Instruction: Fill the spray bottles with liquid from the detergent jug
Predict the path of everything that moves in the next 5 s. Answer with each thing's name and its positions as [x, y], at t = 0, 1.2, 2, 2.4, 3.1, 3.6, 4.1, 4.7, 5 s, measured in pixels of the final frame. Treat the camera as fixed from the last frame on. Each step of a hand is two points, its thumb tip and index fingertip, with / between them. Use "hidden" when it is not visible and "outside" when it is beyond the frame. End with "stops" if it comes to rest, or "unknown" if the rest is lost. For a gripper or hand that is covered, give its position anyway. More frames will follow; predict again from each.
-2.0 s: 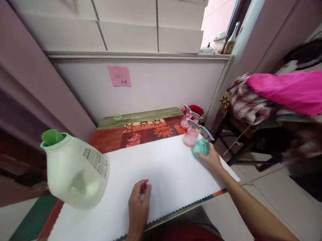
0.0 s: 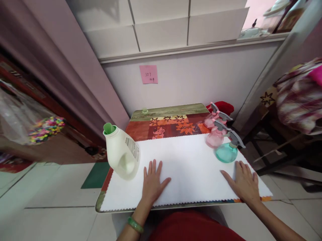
left hand: [167, 178]/[161, 162] [167, 177]/[161, 162] [163, 175]/[159, 163] [177, 154]/[172, 139] [164, 141]/[159, 120] [162, 143]/[157, 122] [164, 142]/[159, 121] [168, 170]/[164, 159] [168, 170]/[165, 160]
right hand: [224, 171]/[237, 162] [223, 171]/[237, 161] [226, 170]/[226, 172] [189, 155]/[189, 156] [184, 135]/[181, 115] [182, 136]/[179, 117] [181, 138]/[179, 118] [195, 161]/[195, 157] [199, 164]/[200, 165]

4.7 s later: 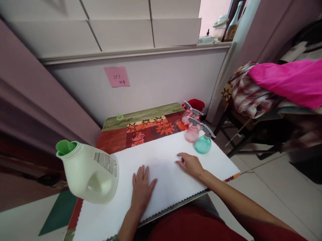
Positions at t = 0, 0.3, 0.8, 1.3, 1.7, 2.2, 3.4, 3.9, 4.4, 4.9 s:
pale green detergent jug: [91, 173] [91, 173] [91, 173] [91, 173] [91, 173] [107, 164] [135, 153] [139, 151] stops
teal spray bottle body: [203, 145] [203, 145] [203, 145] [203, 145] [203, 145] [203, 145] [203, 145] [203, 145] [203, 145] [199, 151]
left hand: [153, 178]/[148, 167] [153, 179]/[148, 168] [153, 179]/[149, 169] [151, 182]/[149, 173] [100, 190]/[73, 202] [135, 162]/[133, 158] [140, 163]/[111, 162] [140, 160]/[128, 153] [131, 167]/[109, 164] [157, 183]/[153, 178]
right hand: [178, 161]/[178, 157] [182, 163]/[183, 164] [183, 163]/[183, 164] [183, 167]/[185, 167] [182, 167]/[185, 168] [182, 167]/[185, 167] [182, 167]/[184, 168] [182, 166]/[184, 167] [208, 149]/[212, 149] [197, 143]/[202, 140]

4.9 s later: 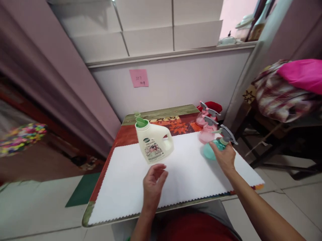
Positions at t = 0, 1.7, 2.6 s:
teal spray bottle body: [212, 149] [170, 190] [166, 178]
grey spray head with pale green trigger: [227, 135] [147, 158] [137, 150]
left hand: [167, 171]/[164, 167] [157, 169]/[167, 165] [144, 150]/[155, 150]
right hand: [210, 140]/[217, 139] [178, 165]/[157, 198] [179, 179]/[163, 177]

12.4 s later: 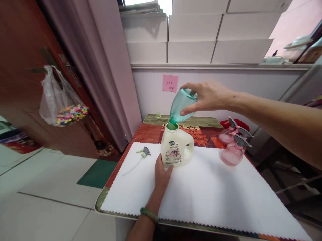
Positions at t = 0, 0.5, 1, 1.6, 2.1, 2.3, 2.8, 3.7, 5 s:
teal spray bottle body: [183, 105] [195, 113] [212, 123] [234, 178] [211, 186] [203, 189] [206, 187] [206, 187] [177, 188]
grey spray head with pale green trigger: [145, 152] [145, 152] [145, 152] [149, 152] [128, 141] [131, 149] [151, 149] [171, 159] [149, 158]
right hand: [180, 114]/[180, 91] [194, 111]/[197, 108] [222, 121]/[212, 122] [247, 178]/[227, 170] [220, 195]/[207, 169] [208, 201]/[205, 172] [203, 201]/[208, 171] [200, 192]/[212, 189] [188, 194]/[179, 179]

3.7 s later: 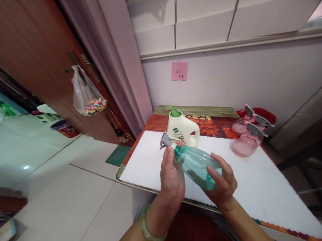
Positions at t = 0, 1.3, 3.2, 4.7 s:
teal spray bottle body: [198, 167] [172, 165] hidden [163, 124]
grey spray head with pale green trigger: [167, 141] [151, 140] [180, 117] [180, 117]
pink spray bottle: [246, 144] [246, 144] [245, 135] [189, 176]
left hand: [169, 146]/[179, 143] [157, 145]/[162, 143] unknown
right hand: [197, 173]/[206, 170] [182, 171]/[179, 161] [236, 144]/[259, 143] [204, 173]/[182, 165]

